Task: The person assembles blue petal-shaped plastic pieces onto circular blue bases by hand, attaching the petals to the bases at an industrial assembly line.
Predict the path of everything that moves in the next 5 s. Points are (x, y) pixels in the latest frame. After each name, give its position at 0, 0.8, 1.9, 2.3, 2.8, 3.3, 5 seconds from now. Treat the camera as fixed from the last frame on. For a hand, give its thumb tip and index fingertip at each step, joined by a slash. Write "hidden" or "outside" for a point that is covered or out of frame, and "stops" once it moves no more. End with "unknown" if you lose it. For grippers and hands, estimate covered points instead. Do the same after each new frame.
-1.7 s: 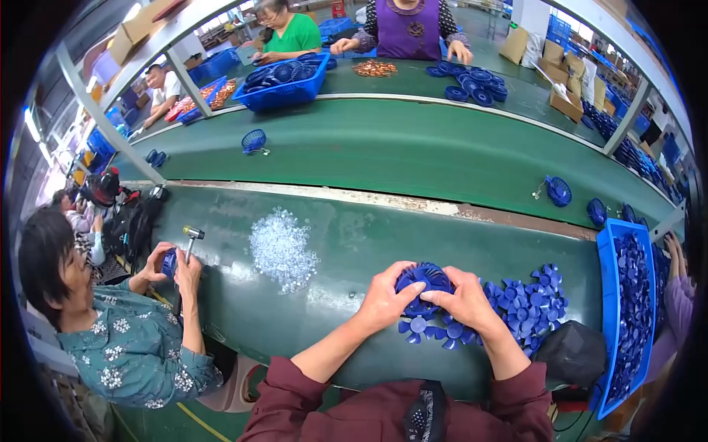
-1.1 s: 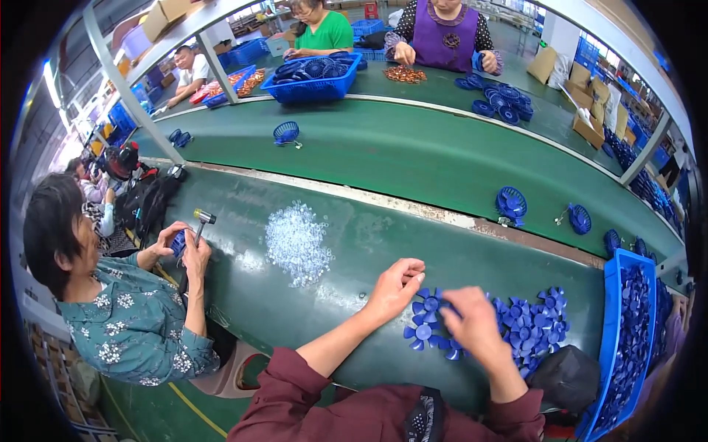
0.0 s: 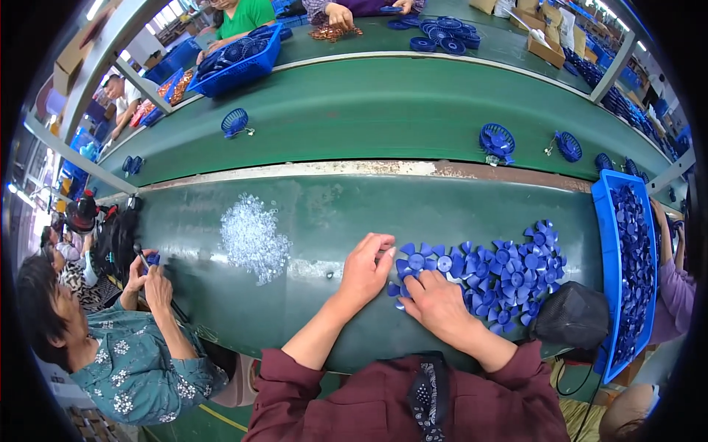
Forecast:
round blue fan housing: (234, 123) (234, 123) (362, 203) (393, 236) (379, 241) (379, 241) hidden
black mesh pouch: (571, 316) (571, 316) (571, 316) (568, 312) (560, 307) (569, 338) (343, 403)
blue petal fan blade: (403, 292) (400, 309) (389, 301) (389, 301) (389, 301) (389, 301) hidden
left hand: (393, 250)/(391, 239) (297, 147)/(279, 132) (343, 221)/(343, 216) (386, 258)/(391, 248) (518, 355)/(534, 345) (543, 339)/(570, 321) (537, 355)/(554, 360)
right hand: (407, 302)/(411, 286) (405, 325)/(408, 310) (517, 305)/(529, 279) (574, 343)/(593, 310) (570, 342)/(598, 304) (588, 354)/(588, 364) (353, 410)/(350, 413)

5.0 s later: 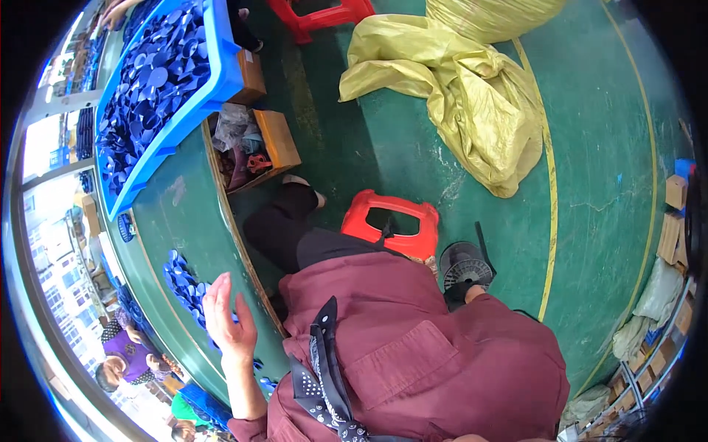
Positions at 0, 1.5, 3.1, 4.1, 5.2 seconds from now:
black mesh pouch: (460, 294) (471, 294) (494, 227) (478, 225) (500, 263)
left hand: (236, 298)/(226, 280) (256, 272)/(260, 256) (458, 203)/(455, 191) (449, 208)/(444, 190) (456, 208)/(455, 206)
right hand: (465, 287)/(471, 286) (473, 302)/(475, 304) (462, 270)/(466, 275) (451, 256)/(451, 256) (488, 272)/(493, 264)

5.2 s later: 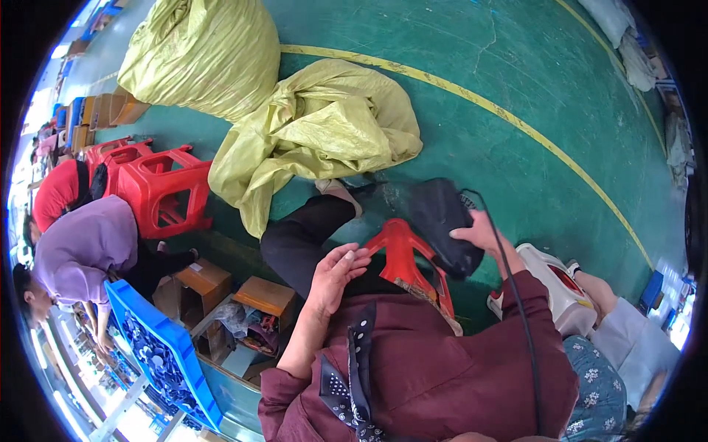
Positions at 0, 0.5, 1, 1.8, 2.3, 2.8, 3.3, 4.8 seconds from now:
black mesh pouch: (445, 224) (454, 216) (449, 221) (448, 219) (445, 217) (459, 217) hidden hidden
left hand: (348, 253)/(355, 245) (347, 272)/(353, 266) (342, 278)/(346, 271) (316, 335)/(316, 327) (316, 336)/(315, 327) (320, 337)/(317, 329) (314, 388)/(301, 380) outside
right hand: (453, 233)/(454, 218) (447, 245)/(450, 232) (405, 221)/(405, 222) (456, 222)/(466, 207) (453, 226)/(454, 218) (466, 225)/(472, 234) (253, 179)/(254, 176) (287, 398)/(286, 398)

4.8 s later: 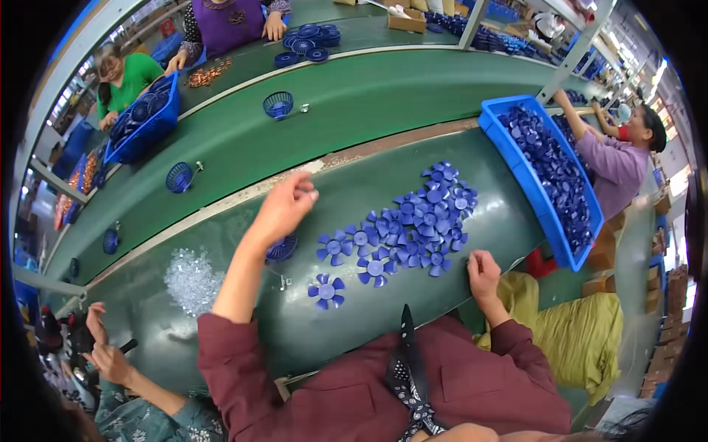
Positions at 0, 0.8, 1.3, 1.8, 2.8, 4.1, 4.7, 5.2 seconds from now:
round blue fan housing: (278, 105) (313, 102) (305, 133) (378, 223) (412, 228) (409, 227) (436, 113) (436, 113)
round blue fan housing: (179, 177) (179, 177) (179, 177) (179, 177) (179, 177) (179, 177) (260, 142) (269, 144)
blue petal fan blade: (440, 175) (451, 176) (422, 186) (465, 164) (489, 230) (407, 225) (436, 112) (436, 112)
left hand: (315, 194)/(308, 176) (258, 122)/(254, 129) (286, 137)/(289, 143) (351, 207)/(356, 216) (394, 222)/(397, 217) (398, 230)/(387, 218) (260, 139)/(246, 143) (261, 146)/(266, 148)
right hand: (474, 258)/(475, 257) (425, 199)/(426, 185) (423, 179)/(420, 171) (472, 159)/(472, 152) (494, 238)/(492, 222) (406, 240)/(410, 212) (431, 164)/(431, 150) (450, 191)/(451, 181)

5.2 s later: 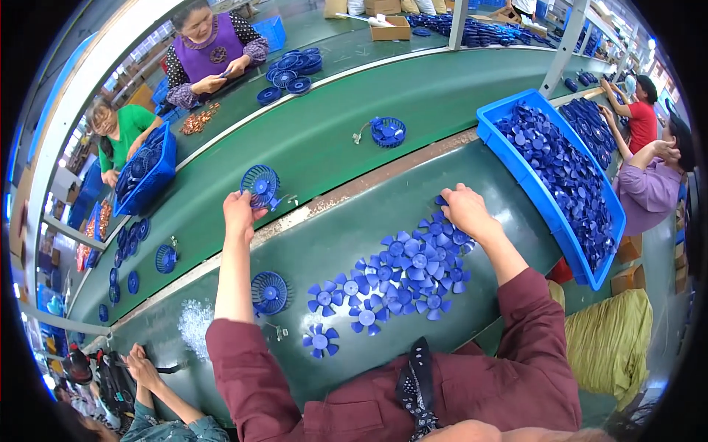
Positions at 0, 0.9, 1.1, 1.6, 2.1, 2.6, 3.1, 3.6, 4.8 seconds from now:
round blue fan housing: (260, 185) (364, 300) (358, 292) (361, 286) (369, 274) (495, 119) stops
round blue fan housing: (166, 259) (166, 259) (166, 259) (166, 259) (166, 259) (193, 240) (313, 229) (331, 234) (358, 316)
blue petal fan blade: (444, 202) (436, 203) (409, 232) (363, 281) (368, 274) (456, 143) stops
blue petal fan blade: hidden hidden hidden hidden hidden (466, 217) (466, 214) (506, 231) (369, 298)
left hand: (247, 192)/(253, 193) (350, 261)/(368, 259) (345, 258)/(366, 257) (372, 271)/(370, 259) (368, 267)/(356, 253) (200, 240)/(199, 235) (299, 241)/(300, 234) (303, 228)/(293, 223) (361, 257)/(379, 258)
right hand: (447, 211)/(447, 200) (447, 211)/(440, 196) (413, 242)/(418, 220) (380, 288)/(375, 268) (374, 277)/(377, 262) (450, 183)/(449, 178) (463, 221)/(465, 204) (506, 220)/(516, 206) (384, 289)/(382, 272)

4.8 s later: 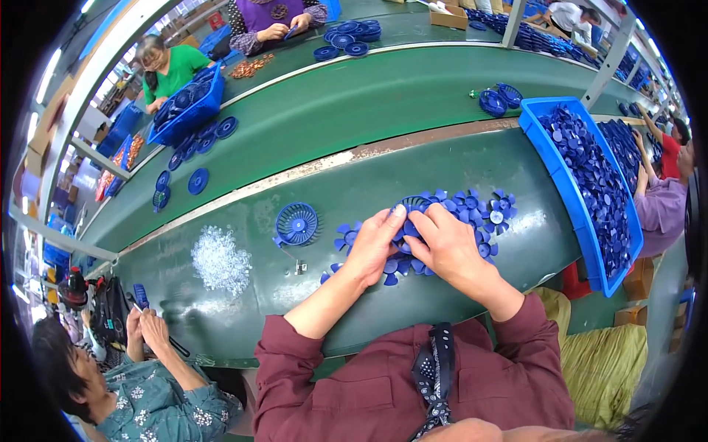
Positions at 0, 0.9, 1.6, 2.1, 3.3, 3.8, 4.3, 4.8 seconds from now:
round blue fan housing: (297, 223) (297, 223) (344, 198) (418, 224) (423, 138) (427, 102) stops
round blue fan housing: (412, 219) (429, 135) (469, 92) stops
round blue fan housing: (160, 199) (160, 199) (160, 199) (160, 199) (160, 199) (160, 199) (160, 199) (193, 172)
blue petal fan blade: (333, 275) (333, 275) (333, 275) (333, 275) (333, 275) (333, 275) (345, 178) (360, 199)
blue petal fan blade: (413, 224) (427, 136) (469, 92) stops
blue petal fan blade: (500, 203) hidden (502, 203) (490, 209) (423, 139) (427, 102) stops
left hand: (398, 206)/(414, 213) (336, 194)/(323, 178) (328, 191)/(335, 190) (402, 206)/(414, 211) (381, 214)/(361, 184) (382, 266)/(367, 223) (357, 191)/(340, 171) (231, 168)/(215, 162)
right hand: (414, 243)/(416, 223) (435, 146)/(437, 149) (493, 230)/(490, 217) (483, 224)/(490, 192) (437, 148)/(435, 151) (496, 206)/(504, 191) stops

